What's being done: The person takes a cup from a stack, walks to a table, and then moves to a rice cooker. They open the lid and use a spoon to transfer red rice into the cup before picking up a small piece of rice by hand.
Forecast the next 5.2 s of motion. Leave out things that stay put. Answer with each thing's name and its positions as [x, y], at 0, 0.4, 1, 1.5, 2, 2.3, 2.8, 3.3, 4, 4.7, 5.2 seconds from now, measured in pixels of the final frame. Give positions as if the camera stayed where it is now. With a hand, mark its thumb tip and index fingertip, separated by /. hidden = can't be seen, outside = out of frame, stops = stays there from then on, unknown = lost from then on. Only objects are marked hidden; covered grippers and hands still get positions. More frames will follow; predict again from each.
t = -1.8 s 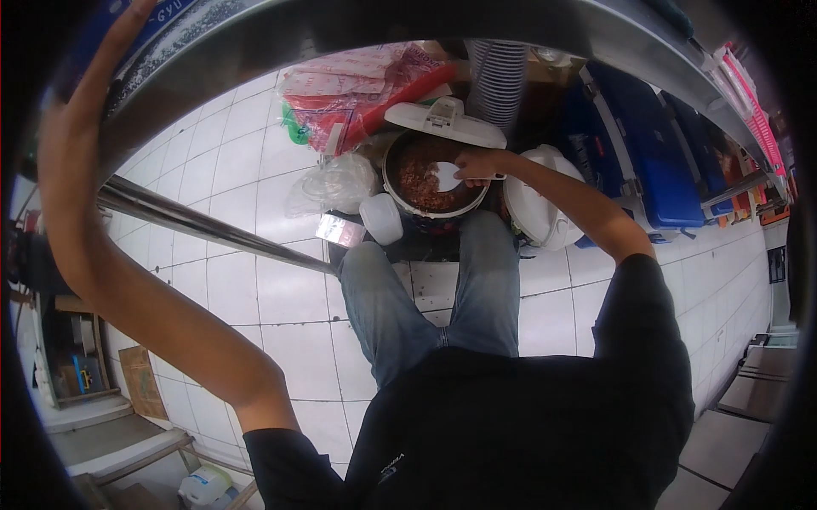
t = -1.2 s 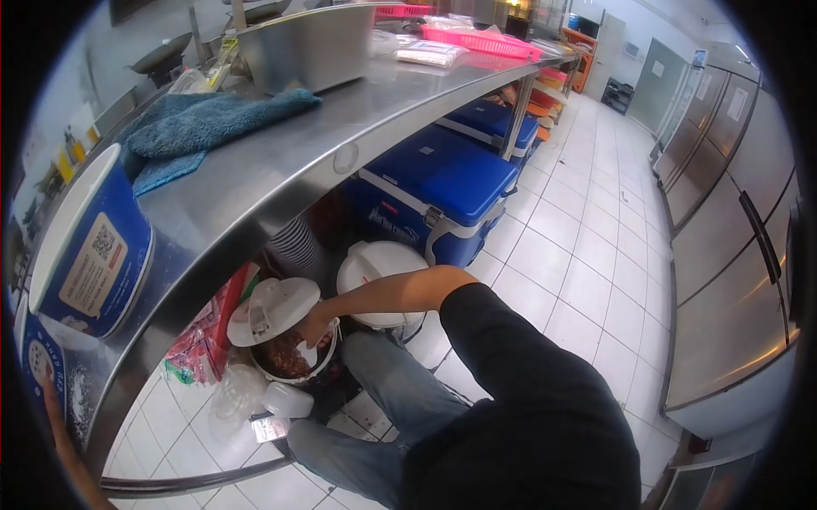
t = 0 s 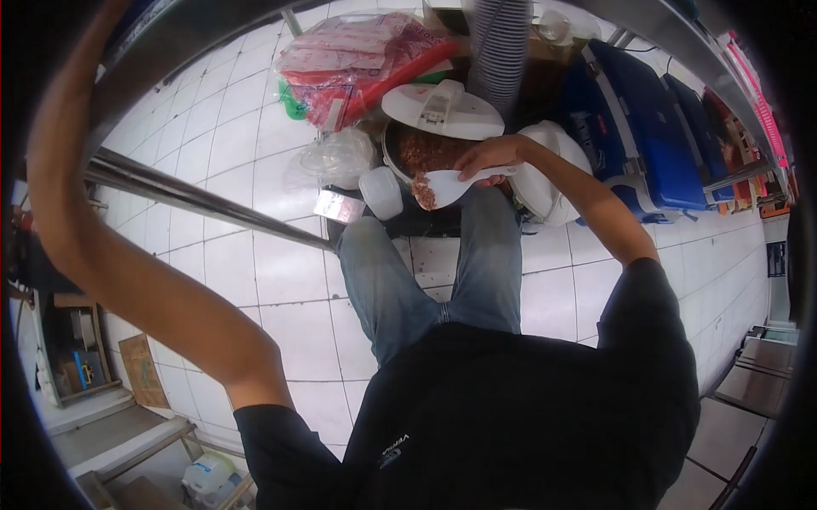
white plastic rice paddle: [454, 184] [464, 250] [476, 266] [478, 263] [478, 263] [484, 267] [495, 277] [491, 277] [500, 272] [492, 278] [491, 281]
right hand: [462, 181]/[462, 187] [475, 244]/[472, 251] [490, 261]/[482, 267] [491, 258]/[485, 265] [492, 257]/[487, 264] [500, 262]/[492, 269] [508, 276]/[500, 281] [507, 277]/[499, 281] [516, 274]/[507, 277] [506, 277]/[501, 283] [504, 281]/[500, 286]

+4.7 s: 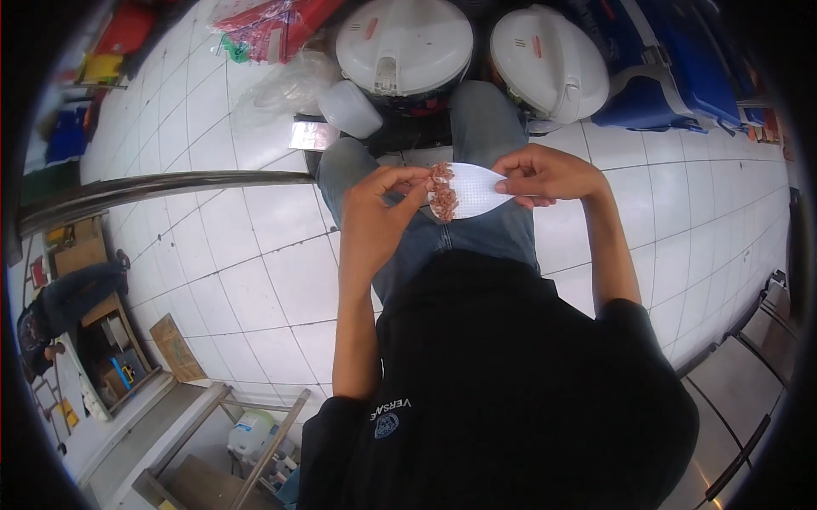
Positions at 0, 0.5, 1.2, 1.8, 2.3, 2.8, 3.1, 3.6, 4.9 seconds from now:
white plastic rice paddle: [483, 190] [481, 194] [477, 203] [474, 204] [474, 193] [477, 175] [472, 172] stops
left hand: [426, 187]/[424, 173] [425, 188]/[422, 179] [418, 192]/[416, 186] [436, 389]/[427, 349] outside [390, 221]/[362, 203] [394, 202]/[383, 199] [400, 202]/[391, 201] [444, 169]/[440, 156]
right hand: [499, 188]/[497, 196] [497, 193]/[495, 199] [495, 204]/[490, 208] [494, 207]/[487, 210] [489, 195]/[487, 201] [491, 178]/[491, 188] [486, 176]/[485, 186] [486, 170]/[486, 182] [485, 169]/[493, 184]

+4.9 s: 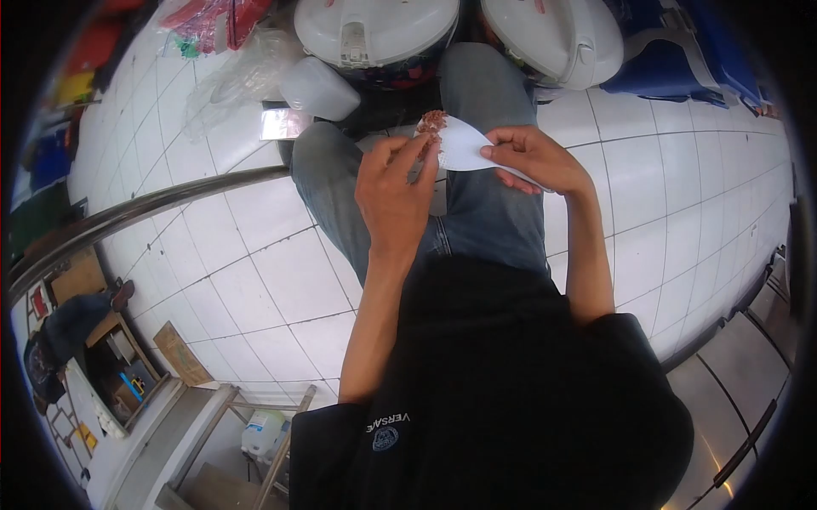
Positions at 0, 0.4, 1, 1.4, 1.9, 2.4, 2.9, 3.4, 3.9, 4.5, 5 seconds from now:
white plastic rice paddle: [468, 147] [468, 146] [468, 145] [468, 145] [468, 145] [467, 145] [468, 146] [469, 148] [471, 147] [450, 68] [441, 67]
white rice cooker lid: [377, 22] [377, 22] [377, 22] [377, 22] [377, 22] [377, 22] [377, 22] [377, 22] outside outside outside
left hand: [433, 153]/[426, 137] [426, 151]/[421, 138] [403, 154]/[406, 144] [395, 184]/[409, 177] [415, 203]/[405, 209] outside [395, 476]/[454, 481] [442, 153]/[429, 113] [373, 21]/outside outside [370, 11]/outside

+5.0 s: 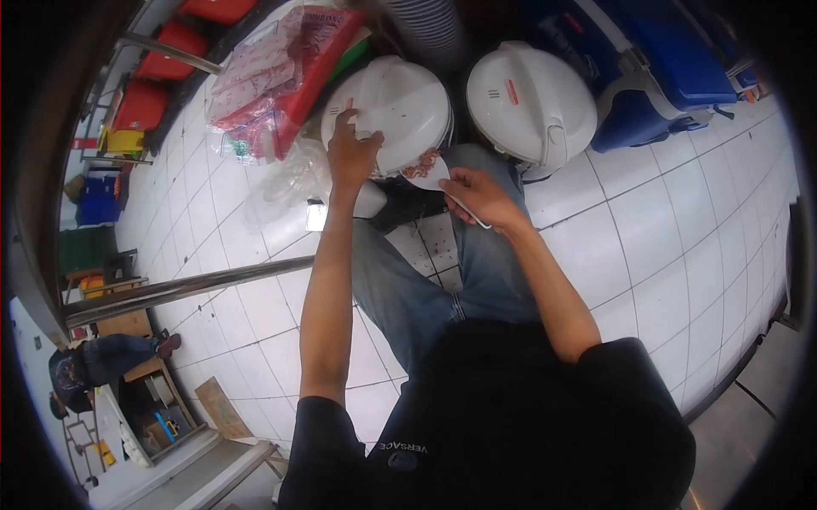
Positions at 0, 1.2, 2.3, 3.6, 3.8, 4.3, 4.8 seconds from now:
white plastic rice paddle: [435, 177] [390, 104] [377, 91] [367, 112] [376, 111] [371, 119] [384, 106]
white rice cooker lid: [387, 112] [374, 47] [362, 47] stops
left hand: [378, 131]/[354, 111] [362, 6]/[336, 24] [352, 12]/[335, 14] [359, 19]/[346, 17] [354, 17]/[339, 13] [355, 22]/[343, 17] [359, 22]/[350, 20]
right hand: [443, 183]/[449, 195] [401, 122]/[406, 119] [392, 102]/[395, 98] [376, 115]/[382, 114] [398, 120]/[404, 116] [385, 124]/[381, 115] [390, 107]/[389, 94]

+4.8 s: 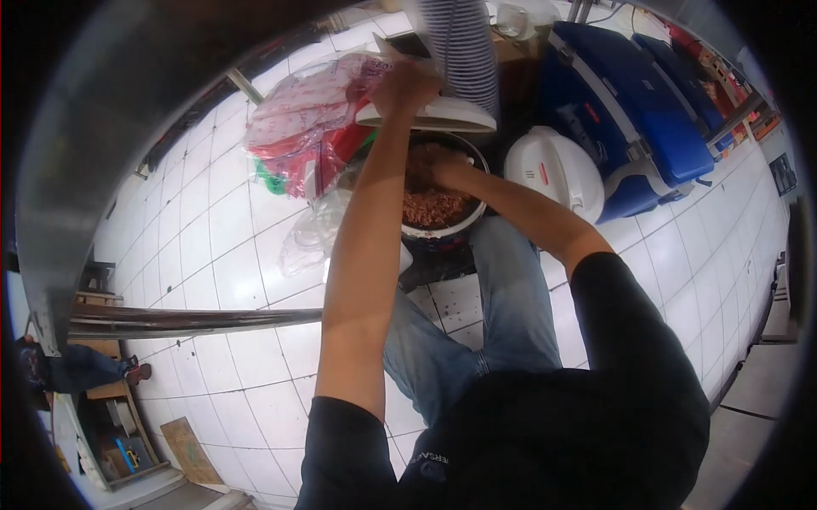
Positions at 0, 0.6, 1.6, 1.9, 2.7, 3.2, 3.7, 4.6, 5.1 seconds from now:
white plastic rice paddle: [425, 171] [416, 158] [429, 175] [436, 151] [417, 165] [457, 178] [456, 171] [500, 237] [507, 238]
white rice cooker lid: [430, 115] [428, 115] [428, 109] [428, 107] [427, 109] [429, 115] [428, 119] [423, 142] [429, 177]
left hand: [431, 88]/[418, 82] [428, 83]/[416, 73] [432, 70]/[412, 64] [435, 73]/[415, 68] [436, 77]/[418, 69] [431, 84]/[410, 81] [432, 92]/[414, 87] [426, 131]/[417, 121] [464, 232]/[450, 212]
right hand: [432, 173]/[429, 160] [427, 162]/[433, 159] [450, 182]/[453, 178] [449, 162]/[450, 158] [424, 164]/[430, 168] [465, 179]/[470, 187] [466, 177]/[467, 182] [515, 240]/[506, 255] [525, 240]/[515, 252]

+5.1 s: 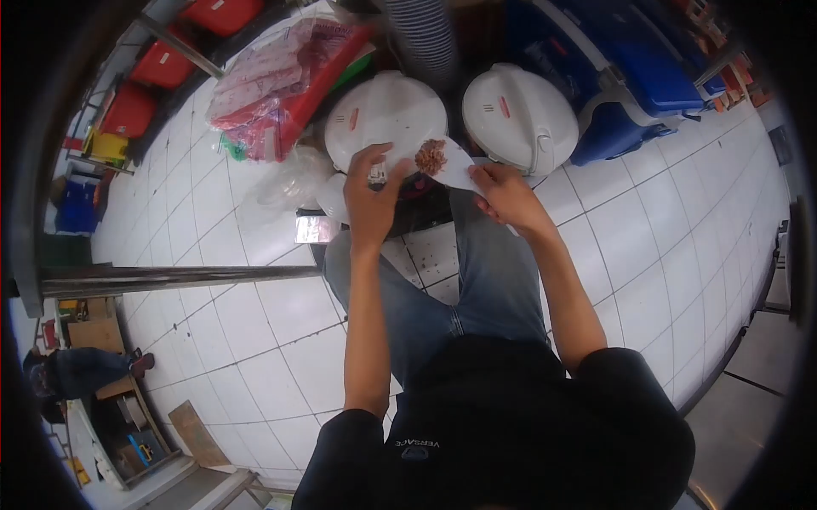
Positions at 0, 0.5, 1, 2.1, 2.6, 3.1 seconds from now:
white plastic rice paddle: [454, 168] [443, 168] [442, 161] [445, 173] [433, 167] [446, 177]
left hand: [404, 164]/[387, 145] [415, 166]/[410, 150] [411, 150]/[408, 140] outside outside [378, 239]/[377, 222]
right hand: [473, 168]/[467, 184] [457, 169]/[453, 187] [456, 164]/[452, 183] [459, 174]/[460, 190] stops

